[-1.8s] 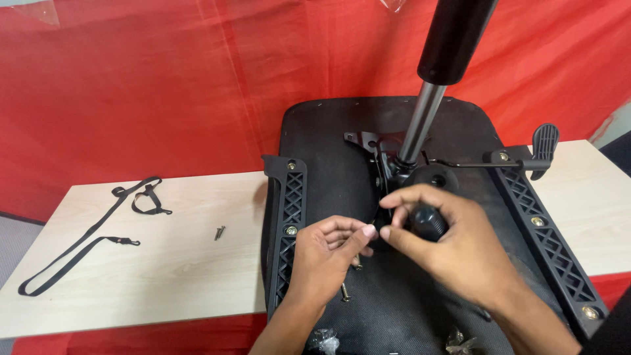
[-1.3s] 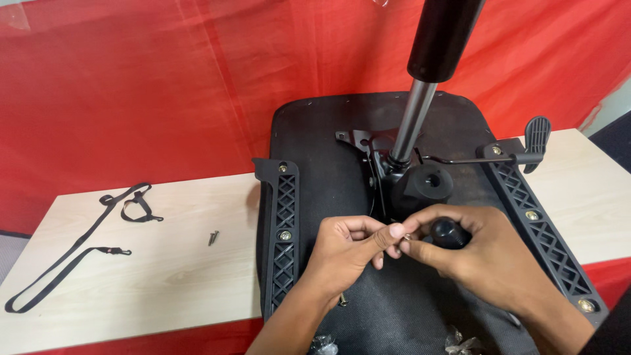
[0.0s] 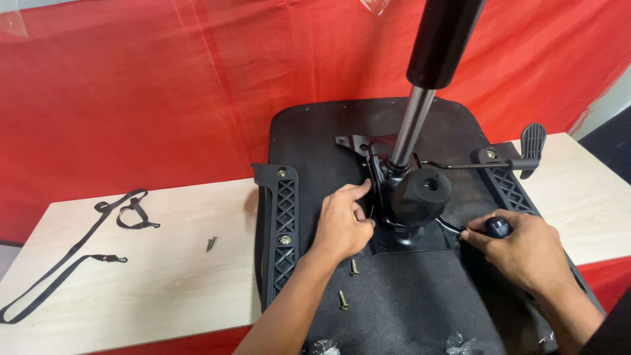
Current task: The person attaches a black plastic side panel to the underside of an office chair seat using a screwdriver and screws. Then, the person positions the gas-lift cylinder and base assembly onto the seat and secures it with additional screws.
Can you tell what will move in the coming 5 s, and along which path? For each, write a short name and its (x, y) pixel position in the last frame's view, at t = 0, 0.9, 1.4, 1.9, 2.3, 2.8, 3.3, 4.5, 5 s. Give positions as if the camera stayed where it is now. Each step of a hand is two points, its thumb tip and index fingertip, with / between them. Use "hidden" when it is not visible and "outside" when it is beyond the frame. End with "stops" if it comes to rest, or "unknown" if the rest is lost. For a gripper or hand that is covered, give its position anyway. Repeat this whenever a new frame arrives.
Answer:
black-handled screwdriver: (496, 228) (489, 239) (491, 236) (486, 238) stops
left hand: (370, 224)/(367, 179) (373, 207)/(371, 184) stops
right hand: (467, 236)/(474, 232) (460, 241)/(471, 246) (457, 242)/(470, 241) (455, 247)/(467, 249) (454, 246)/(467, 247) (452, 246)/(465, 249) (452, 245)/(465, 248) (456, 241)/(465, 246) (449, 244)/(465, 247)

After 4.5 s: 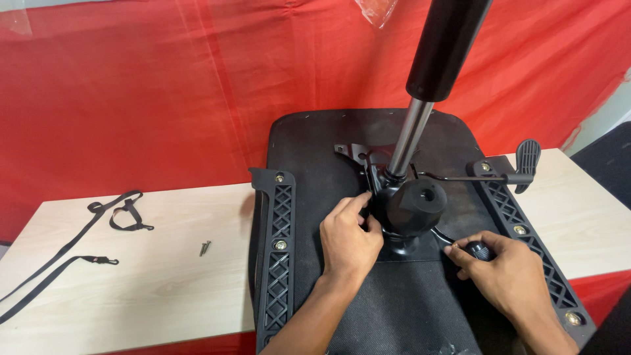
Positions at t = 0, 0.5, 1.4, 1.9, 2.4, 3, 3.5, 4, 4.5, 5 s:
black-handled screwdriver: (477, 251) (475, 249) (473, 254) (470, 256) (471, 256) (479, 258) (478, 255) (540, 200) (536, 201) (531, 203)
left hand: (370, 217)/(368, 194) (369, 217)/(366, 197) (367, 268)/(361, 229) (365, 267)/(361, 225) (365, 267)/(363, 228) (354, 287)/(350, 262) (365, 292)/(361, 271) (457, 270)/(447, 251) (468, 254)/(453, 257) (466, 253)/(457, 251)
right hand: (450, 251)/(459, 256) (443, 255)/(459, 258) (433, 266)/(452, 243) (434, 268)/(453, 245) (437, 268)/(454, 245) (451, 258)/(459, 249) (451, 257)/(463, 251) (549, 167)/(569, 144) (551, 166)/(572, 145) (548, 165)/(566, 146)

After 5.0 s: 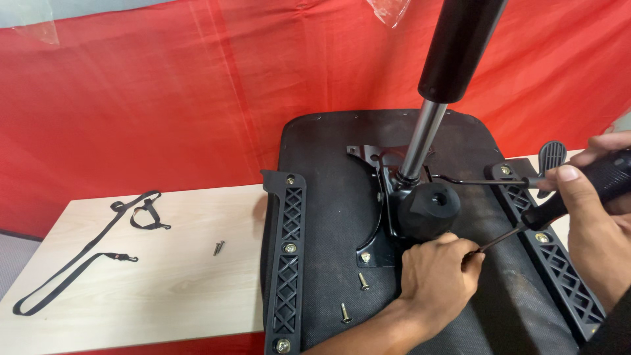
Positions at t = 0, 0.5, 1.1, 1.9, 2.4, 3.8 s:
right hand: (572, 166)/(592, 146) (570, 166)/(599, 142) (569, 166)/(592, 145) (579, 166)/(603, 140) (570, 172)/(598, 143) (566, 175)/(565, 140)

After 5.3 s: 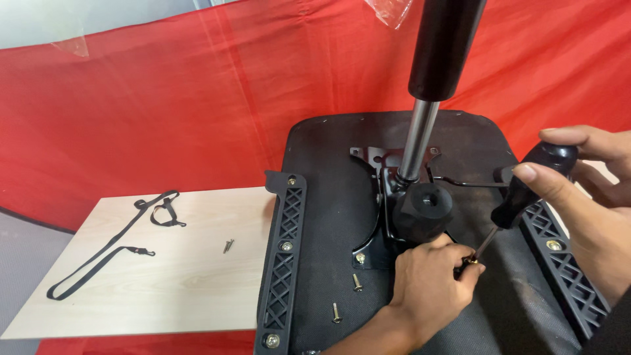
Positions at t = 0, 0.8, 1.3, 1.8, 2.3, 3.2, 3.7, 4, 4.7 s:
black-handled screwdriver: (519, 199) (520, 199) (527, 202) (535, 184) (523, 171) (412, 110) (394, 97) (391, 96) (381, 90)
brass screw: (357, 282) (357, 282) (357, 282) (357, 282) (358, 278) (359, 146) stops
left hand: (481, 269)/(469, 261) (442, 292)/(438, 269) (339, 297)/(333, 284) (356, 294)/(339, 265) (364, 281)/(360, 275) (358, 141)/(352, 145) (352, 144)/(355, 143) stops
right hand: (530, 177)/(551, 141) (514, 195)/(534, 167) (535, 161)/(524, 174) (552, 145)/(542, 175) (551, 145)/(547, 170) (450, 73)/(478, 63) (411, 70)/(427, 61) (399, 68)/(419, 53) (380, 66)/(390, 40)

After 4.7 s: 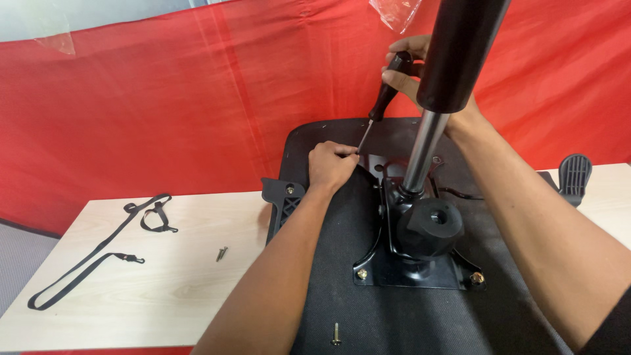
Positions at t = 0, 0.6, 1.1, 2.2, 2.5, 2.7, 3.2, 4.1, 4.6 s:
black-handled screwdriver: (385, 99) (371, 99) (361, 96) stops
right hand: (384, 74)/(395, 47) (358, 77)/(376, 57) (360, 84)/(364, 47) (357, 64)/(365, 47) (361, 63)/(357, 46) (359, 71)/(365, 50) (357, 73)/(364, 53) (350, 68)/(370, 54) (356, 68)/(377, 53)

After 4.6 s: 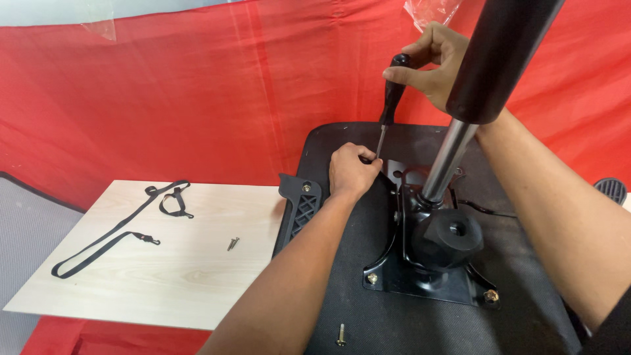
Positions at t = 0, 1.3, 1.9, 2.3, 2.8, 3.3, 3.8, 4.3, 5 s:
black-handled screwdriver: (391, 102) (397, 107) (428, 112) (509, 124) (593, 143) (577, 227) (555, 211) (563, 222) (532, 194)
brass screw: (341, 335) (341, 335) (341, 335) (341, 335) (339, 327) (378, 216) (466, 191) (503, 163) (466, 163)
left hand: (379, 162)/(375, 161) (382, 164)/(372, 164) (374, 189)/(355, 167) (373, 350)/(364, 298) outside/(357, 348) (392, 225)/(391, 222) (492, 189)/(483, 195) (481, 192)/(455, 168) (471, 191)/(453, 192)
right hand: (388, 74)/(411, 59) (376, 83)/(401, 77) (436, 67)/(450, 85) (542, 69)/(544, 88) outside (507, 201)/(503, 193) (485, 209)/(488, 194) (509, 170)/(507, 167) (475, 159)/(469, 164)

